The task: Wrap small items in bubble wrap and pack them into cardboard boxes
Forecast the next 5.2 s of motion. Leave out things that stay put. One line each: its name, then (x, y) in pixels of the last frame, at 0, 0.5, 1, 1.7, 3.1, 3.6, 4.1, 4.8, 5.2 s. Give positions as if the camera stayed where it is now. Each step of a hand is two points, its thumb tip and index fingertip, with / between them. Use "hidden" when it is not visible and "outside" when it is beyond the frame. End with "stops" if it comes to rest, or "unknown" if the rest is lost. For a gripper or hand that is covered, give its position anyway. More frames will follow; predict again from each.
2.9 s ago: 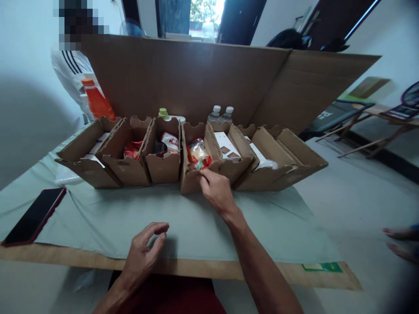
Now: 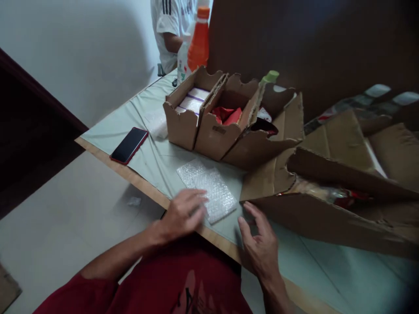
bubble wrap sheet: (208, 189) (203, 186) (239, 221) (259, 239) (240, 228) (215, 240) (215, 243) (217, 206) (218, 199)
left hand: (203, 206)/(209, 200) (186, 168)/(187, 170) (191, 185)/(190, 170) (258, 216)/(261, 188) (193, 195)/(192, 190) (215, 171)/(224, 164) (183, 265)/(204, 245) (205, 226)/(212, 205) (202, 214)/(208, 202)
right hand: (240, 216)/(241, 205) (217, 179)/(208, 176) (297, 264)/(283, 255) (324, 242)/(327, 238) (294, 245)/(291, 243) (219, 291)/(216, 260) (235, 293)/(218, 261) (223, 235)/(213, 229) (224, 233)/(217, 222)

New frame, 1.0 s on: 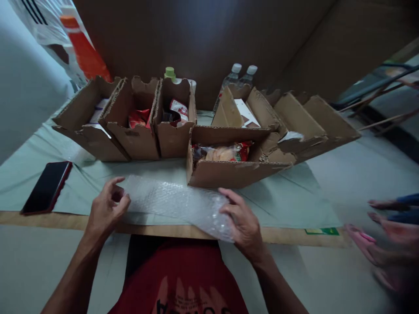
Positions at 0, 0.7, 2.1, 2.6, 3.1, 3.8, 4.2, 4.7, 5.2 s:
cardboard box with rice cracker pack: (232, 160) (232, 161) (223, 155) stops
bubble wrap sheet: (177, 203) (201, 208) (191, 207) (166, 234) (154, 242) (157, 202) (158, 194) (158, 195) (162, 211)
left hand: (130, 194)/(127, 180) (196, 190)/(191, 167) (143, 201)/(141, 197) (149, 170)/(155, 160) (139, 275)/(148, 244) (155, 224)/(153, 202) (153, 214)/(155, 200) (153, 205)/(153, 194) (154, 232)/(157, 218)
right hand: (225, 211)/(215, 211) (244, 184)/(248, 179) (231, 197)/(232, 196) (186, 272)/(179, 247) (182, 266)/(172, 248) (176, 222)/(168, 222) (176, 220)/(167, 214) (174, 214)/(167, 205) (174, 211)/(169, 209)

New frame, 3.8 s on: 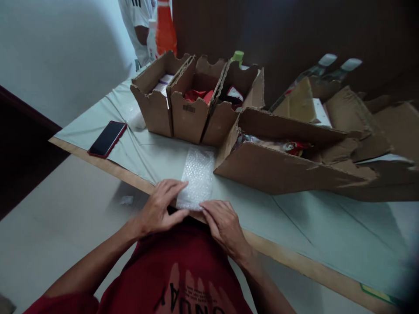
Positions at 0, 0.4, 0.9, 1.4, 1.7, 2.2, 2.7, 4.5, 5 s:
cardboard box with rice cracker pack: (285, 155) (285, 155) (285, 155) (285, 155) (285, 155) (285, 155) (285, 155) (286, 196) (287, 192)
bubble wrap sheet: (196, 181) (197, 174) (198, 175) (199, 190) (194, 210) (240, 216) (320, 166) (334, 202) (334, 202)
left hand: (186, 200)/(190, 180) (185, 191)/(189, 180) (186, 184)/(189, 173) (186, 206)/(187, 196) (198, 211)/(199, 203) (216, 228)/(228, 215) (242, 159)/(259, 162) (223, 208)/(212, 177) unknown
right hand: (205, 207)/(196, 204) (205, 205)/(198, 196) (204, 199)/(200, 189) (206, 196)/(200, 193) (212, 216)/(213, 198) (255, 223)/(245, 212) (329, 166)/(321, 173) unknown

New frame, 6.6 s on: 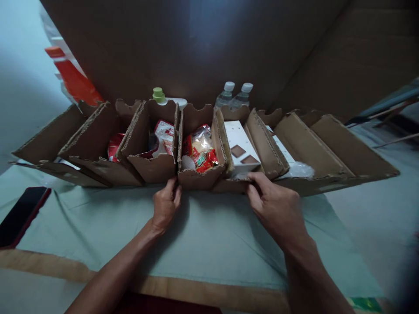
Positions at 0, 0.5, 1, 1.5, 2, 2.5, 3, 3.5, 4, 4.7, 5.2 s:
cardboard box with red and white pouch: (153, 144) (153, 144) (139, 194) (196, 231) (219, 197) (225, 187) stops
bubble wrap sheet: hidden hidden (46, 173) (46, 173) (46, 173) (46, 173) (34, 166) (107, 245) (132, 249) (138, 254) (126, 259)
left hand: (179, 185)/(179, 179) (169, 222)/(175, 213) (108, 236)/(117, 227) (147, 239)/(146, 207) (169, 237)/(160, 205) (112, 242)/(114, 225) (98, 247)/(100, 234) (21, 296)/(79, 229) (118, 251)/(126, 244) (108, 257)/(110, 253) (95, 251)/(101, 246)
right hand: (247, 178)/(241, 177) (166, 160)/(163, 149) (163, 242)/(141, 245) (212, 297)/(217, 262) (232, 229)/(234, 222) (139, 258)/(134, 258) (27, 181)/(37, 183) (109, 231)/(114, 222) (124, 291)/(121, 273) (171, 250)/(172, 246) (171, 270)/(161, 276)

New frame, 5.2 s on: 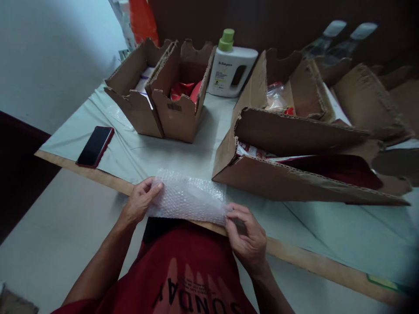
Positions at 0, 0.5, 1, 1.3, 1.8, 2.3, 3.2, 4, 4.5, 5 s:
cardboard box with red and white pouch: (304, 161) (304, 161) (304, 161) (304, 161) (304, 161) (289, 166) (313, 163) (307, 154) stops
bubble wrap sheet: (187, 199) (163, 190) (144, 183) (145, 189) (188, 187) (189, 183) (189, 183) (189, 182) (192, 179) (187, 179)
bubble wrap sheet: (208, 197) (196, 178) (115, 126) (114, 138) stops
right hand: (230, 216)/(226, 217) (205, 181)/(195, 181) (52, 60)/(80, 71) (163, 175)/(158, 171) (229, 212)/(226, 209) (289, 198)/(293, 193) (299, 193)/(299, 192) (203, 211)/(193, 209) (209, 204)/(200, 198) (197, 201)/(189, 198)

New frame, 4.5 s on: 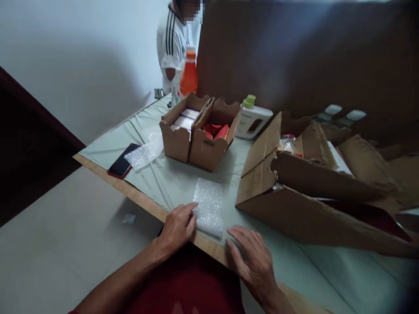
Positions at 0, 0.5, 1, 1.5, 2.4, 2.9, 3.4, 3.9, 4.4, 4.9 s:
cardboard box with red and white pouch: (324, 205) (324, 205) (324, 205) (324, 205) (324, 205) (324, 205) (324, 205) (324, 205) (324, 205) (251, 198)
bubble wrap sheet: (209, 208) (206, 208) (205, 205) (205, 205) (223, 253) (259, 242) (300, 229) (285, 224) (227, 208) (227, 208)
left hand: (193, 216)/(199, 206) (194, 230)/(203, 219) (193, 221)/(198, 220) (193, 205)/(195, 200) (226, 253)/(236, 253) (271, 201)/(296, 194) (269, 205)/(293, 210) (274, 205)/(291, 210) (257, 220)/(246, 186) (217, 221)/(204, 196)
right hand: (230, 238)/(223, 230) (217, 233)/(208, 227) (212, 231)/(207, 225) (218, 221)/(214, 214) (238, 262)/(233, 245) unknown

